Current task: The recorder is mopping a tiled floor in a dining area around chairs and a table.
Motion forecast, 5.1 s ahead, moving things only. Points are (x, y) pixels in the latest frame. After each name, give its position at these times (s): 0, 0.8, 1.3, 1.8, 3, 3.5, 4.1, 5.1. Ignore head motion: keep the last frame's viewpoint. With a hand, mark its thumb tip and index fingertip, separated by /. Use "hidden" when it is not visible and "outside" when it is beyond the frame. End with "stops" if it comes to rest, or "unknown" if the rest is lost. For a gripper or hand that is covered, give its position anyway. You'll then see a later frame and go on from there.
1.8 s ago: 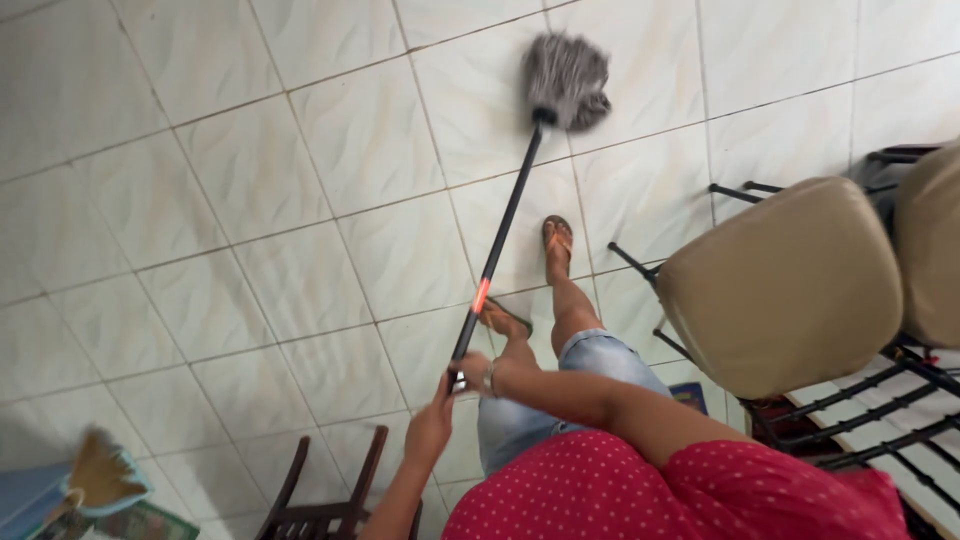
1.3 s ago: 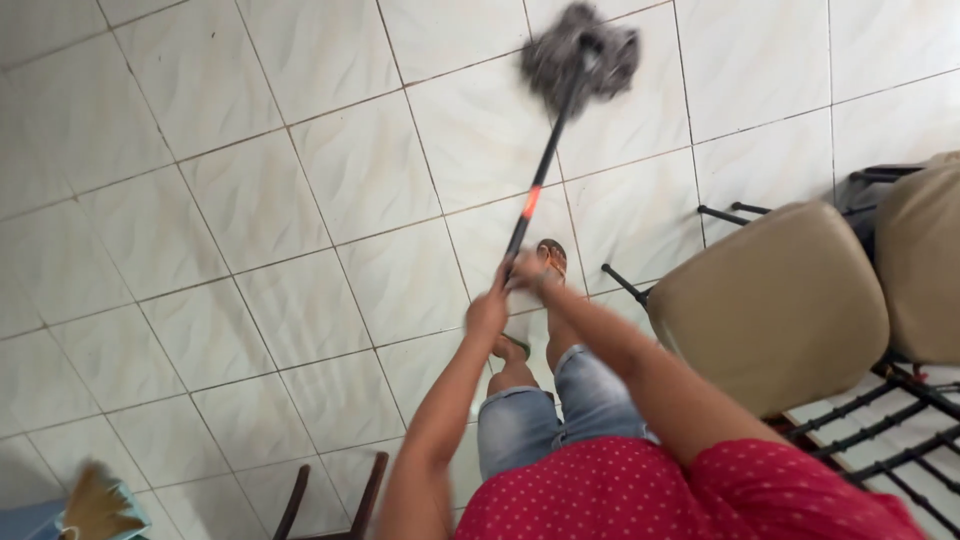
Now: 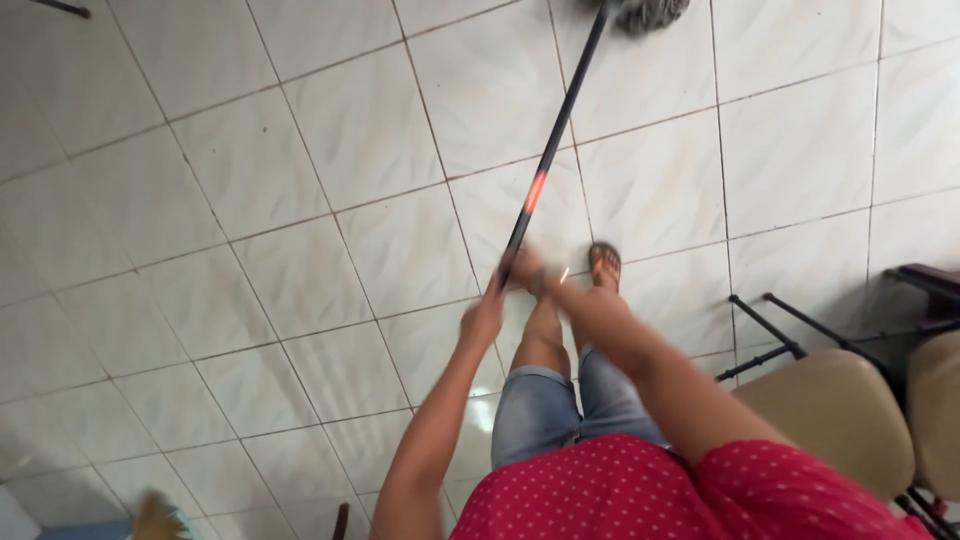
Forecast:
grey string mop with black and orange handle: (535, 191) outside (511, 212) (481, 233) (476, 248) (450, 157) (464, 319) (352, 177)
left hand: (506, 294)/(498, 266) (606, 105)/(594, 72) (498, 321)/(485, 294) (471, 345)/(456, 317) (497, 354)/(475, 331) (473, 265)/(454, 245) (472, 423)/(457, 402) (354, 272)/(340, 255)
right hand: (508, 276)/(512, 267) (594, 110)/(599, 102) (494, 300)/(496, 281) (465, 307)/(482, 269) (487, 316)/(490, 273) (468, 231)/(472, 206) (476, 377)/(484, 364) (365, 246)/(378, 229)

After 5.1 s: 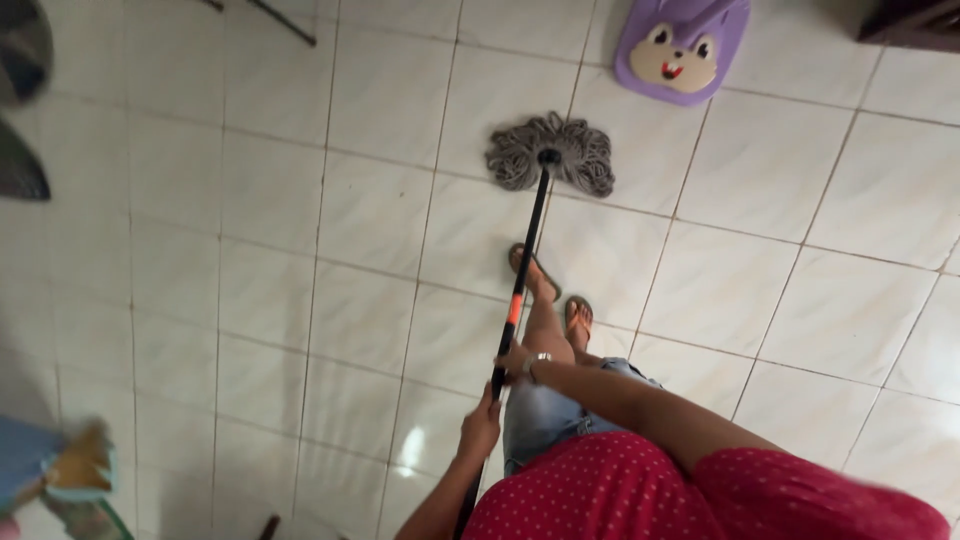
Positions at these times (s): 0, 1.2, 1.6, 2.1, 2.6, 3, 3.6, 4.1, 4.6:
grey string mop with black and orange handle: (514, 309) (535, 77) outside (535, 305) (465, 248) (431, 211) (602, 346) (408, 247) (617, 345)
left hand: (500, 400)/(488, 376) (514, 150)/(506, 126) (536, 80)/(529, 62) (557, 395)/(541, 384) (518, 312)/(492, 303) (481, 267)/(465, 265) (692, 403)/(662, 403) (468, 271)/(455, 277) (715, 401)/(691, 402)
right hand: (491, 358)/(502, 345) (523, 154)/(531, 150) (546, 70)/(554, 69) (552, 370)/(558, 373) (504, 292)/(506, 283) (482, 238)/(477, 225) (663, 378)/(671, 373) (455, 252)/(450, 231) (688, 366)/(693, 362)

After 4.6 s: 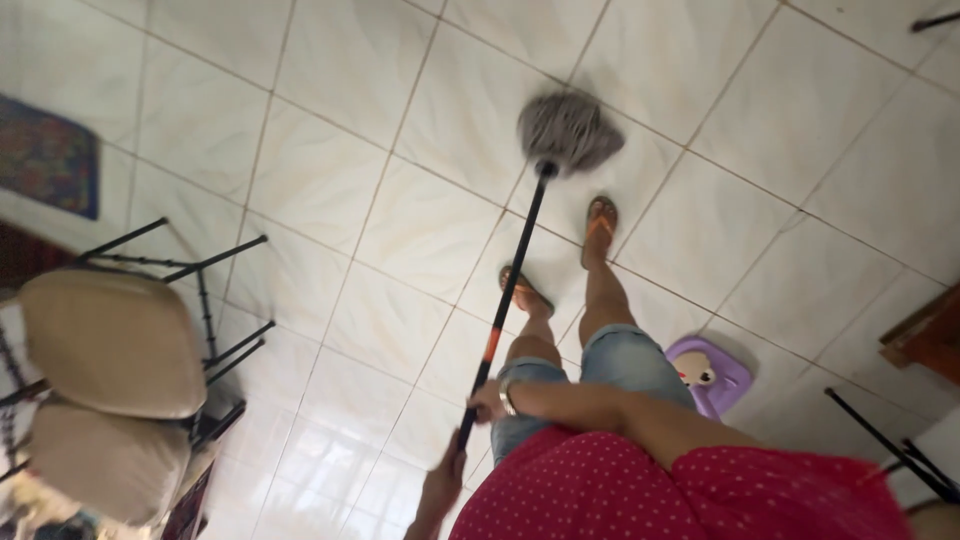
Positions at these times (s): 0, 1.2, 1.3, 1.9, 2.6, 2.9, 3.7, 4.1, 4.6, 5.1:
grey string mop with black and orange handle: (492, 343) (535, 320) (533, 328) outside (438, 128) outside outside outside (201, 132) outside
left hand: (464, 448)/(455, 421) (537, 414)/(521, 395) (535, 422)/(519, 402) (479, 52)/(469, 36) (428, 222)/(416, 208) outside (325, 49)/(319, 48) (211, 19)/(215, 19) (209, 184)/(215, 193) outside
right hand: (463, 395)/(466, 398) (525, 386)/(522, 382) (524, 388)/(523, 387) (491, 55)/(502, 45) (432, 206)/(438, 211) outside (359, 60)/(363, 64) (280, 8)/(292, 15) (238, 171)/(253, 178) outside

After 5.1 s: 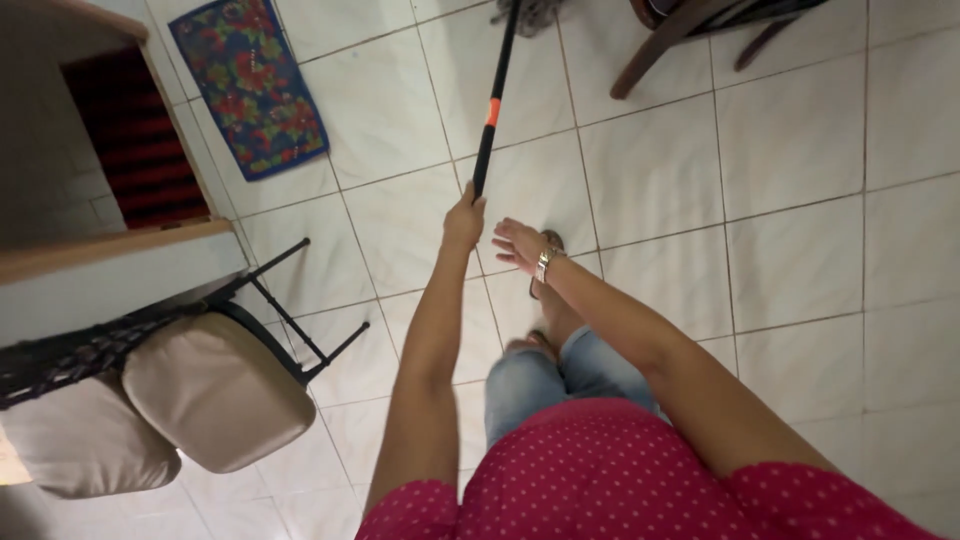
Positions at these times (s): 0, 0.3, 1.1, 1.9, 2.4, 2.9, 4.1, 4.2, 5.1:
grey string mop with black and orange handle: (494, 112) (447, 218) (432, 69) (544, 12) (323, 178) (351, 20) (340, 1) outside outside
left hand: (476, 202)/(465, 184) (407, 315)/(398, 291) (345, 117)/(355, 100) (461, 54)/(474, 33) (229, 231)/(238, 215) (278, 87)/(282, 64) (250, 29)/(263, 44) outside outside
right hand: (497, 227)/(497, 221) (453, 230)/(445, 240) (409, 108)/(425, 108) (509, 67)/(524, 72) (291, 215)/(286, 216) (327, 67)/(325, 73) (318, 46)/(332, 56) outside outside

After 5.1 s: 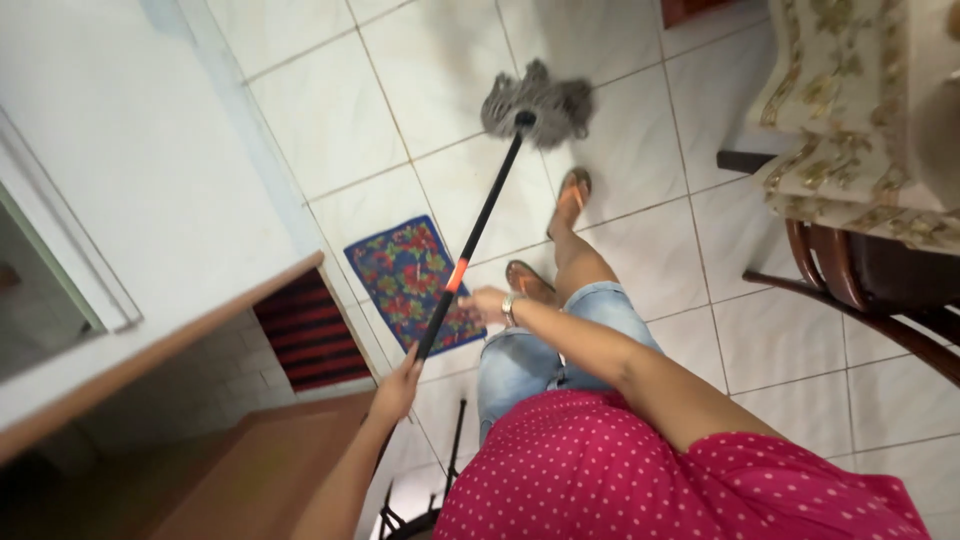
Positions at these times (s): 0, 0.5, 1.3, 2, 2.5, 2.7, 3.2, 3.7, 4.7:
grey string mop with black and orange handle: (456, 276) outside outside (414, 317) (311, 58) outside outside outside outside
left hand: (422, 362)/(418, 343) (558, 58)/(556, 34) (516, 66)/(514, 50) (420, 414)/(409, 399) (338, 139)/(342, 143) outside outside outside (484, 4)/outside
right hand: (457, 302)/(459, 305) (565, 98)/(561, 102) (572, 55)/(559, 68) (423, 342)/(432, 344) (409, 203)/(380, 177) (401, 93)/(390, 13) outside outside outside

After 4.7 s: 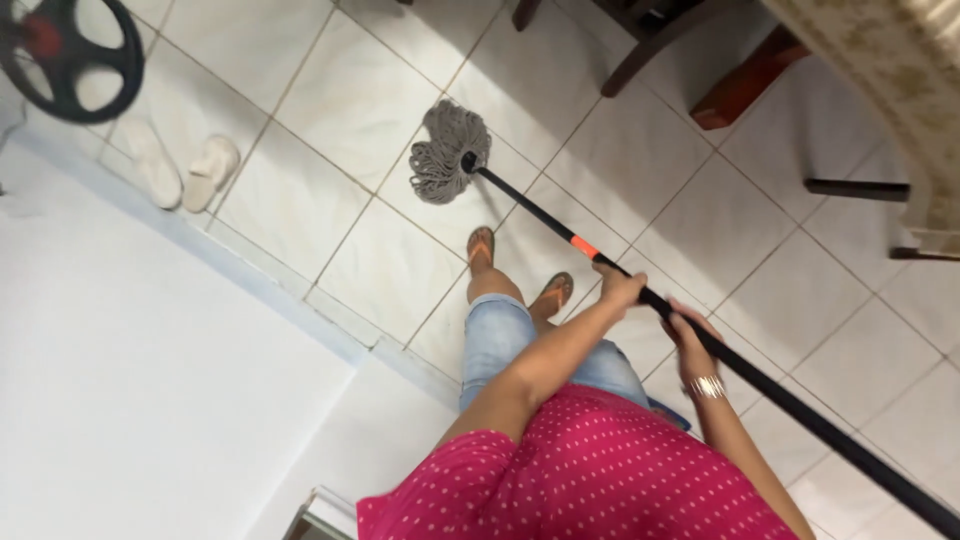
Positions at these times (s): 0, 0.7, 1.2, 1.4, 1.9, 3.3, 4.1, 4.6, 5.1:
grey string mop with black and orange handle: (583, 247) (388, 112) (603, 278) (637, 311) (554, 129) (621, 316) (700, 455) (698, 361) (624, 252)
left hand: (643, 272)/(589, 262) (422, 134)/(420, 138) (622, 279)/(601, 280) (661, 339)/(622, 313) (580, 163)/(556, 155) (608, 357)/(599, 353) (637, 483)/(646, 450) (698, 357)/(683, 349) (524, 147)/(537, 139)
right hand: (677, 314)/(673, 302) (442, 154)/(439, 144) (663, 376)/(666, 371) (682, 419)/(685, 421) (606, 207)/(609, 201) (612, 412)/(615, 418) (637, 460)/(644, 448) (687, 364)/(690, 340) (558, 172)/(550, 166)

